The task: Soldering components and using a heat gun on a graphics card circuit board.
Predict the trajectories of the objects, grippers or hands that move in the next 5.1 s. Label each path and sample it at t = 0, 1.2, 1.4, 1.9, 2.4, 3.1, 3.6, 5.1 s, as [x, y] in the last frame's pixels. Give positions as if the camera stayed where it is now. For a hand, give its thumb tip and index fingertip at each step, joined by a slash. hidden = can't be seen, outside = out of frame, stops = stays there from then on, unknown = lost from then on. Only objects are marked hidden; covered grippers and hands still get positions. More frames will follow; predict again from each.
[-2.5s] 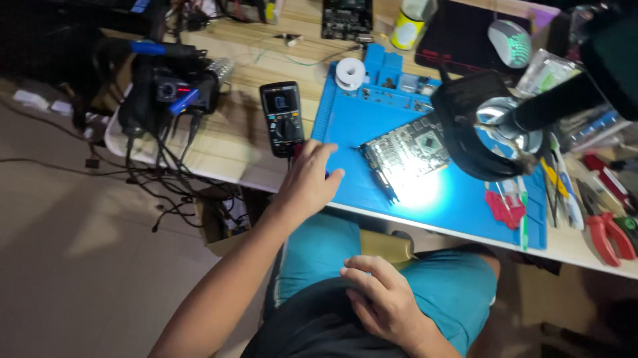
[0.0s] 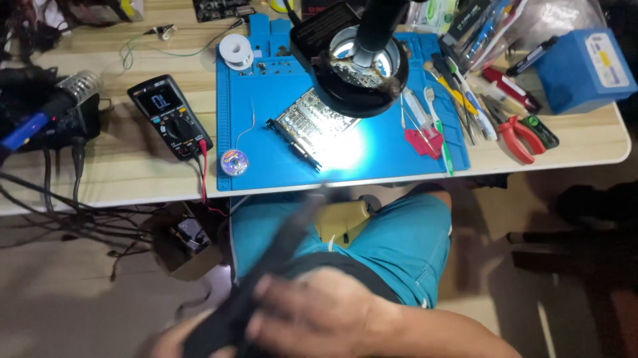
black and gray heat gun: [254, 283] [422, 173] [427, 165] [425, 159] [430, 149] [423, 148] [422, 145] [423, 139]
left hand: [243, 354]/[245, 312] [309, 328]/[297, 272] [289, 305]/[290, 259] [287, 286]/[289, 255] [271, 293]/[274, 278] [277, 292]/[281, 284] [278, 289]/[283, 283] [270, 286]/[272, 288]
right hand: [274, 319]/[258, 306] [387, 173]/[413, 145] [392, 172]/[416, 144] [392, 162]/[415, 137] [396, 151]/[414, 127] [390, 151]/[410, 128] [392, 151]/[410, 126] [395, 143]/[412, 121]

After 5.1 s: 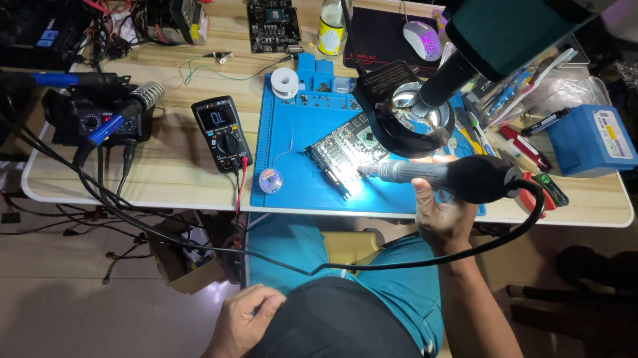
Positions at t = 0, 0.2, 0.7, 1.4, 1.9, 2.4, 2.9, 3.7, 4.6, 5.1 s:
left hand: [278, 302]/[279, 304] [272, 303]/[268, 314] [275, 288]/[270, 305] [271, 284]/[272, 298] stops

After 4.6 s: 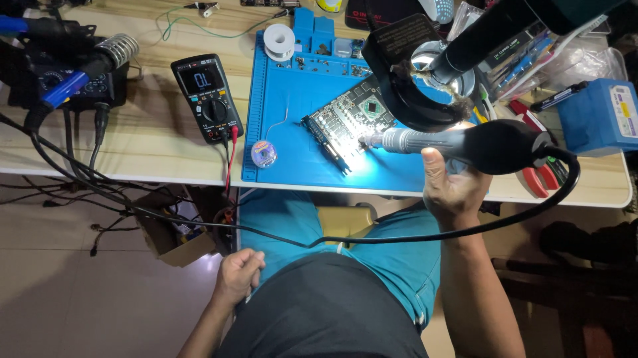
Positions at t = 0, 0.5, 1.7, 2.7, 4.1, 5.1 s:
left hand: [260, 255]/[262, 270] [262, 257]/[264, 270] [290, 148]/[287, 153] stops
right hand: [430, 148]/[443, 140] [429, 150]/[444, 136] [422, 147]/[446, 125] stops

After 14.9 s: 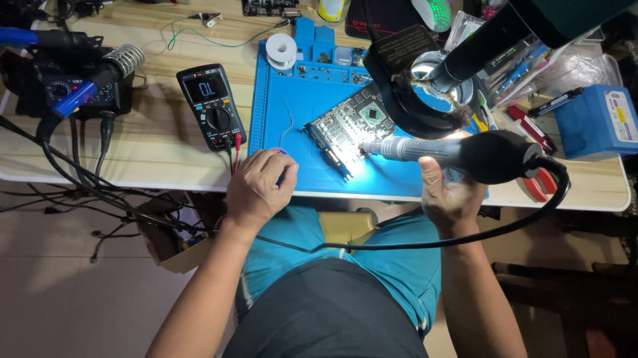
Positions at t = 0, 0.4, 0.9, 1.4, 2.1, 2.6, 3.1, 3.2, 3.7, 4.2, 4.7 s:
black and gray heat gun: [455, 153] [454, 154] [450, 153] [452, 152] [453, 152] [453, 151] [453, 152] [453, 149] [455, 151] [450, 153] [464, 201]
right hand: [425, 155]/[441, 139] [426, 155]/[442, 136] [423, 158]/[442, 141] [426, 156]/[444, 141] [428, 155]/[438, 149] [427, 154]/[440, 144] [429, 154]/[444, 138] [428, 156]/[446, 139] [429, 154]/[443, 139] [424, 156]/[440, 141] [434, 203]/[453, 173]

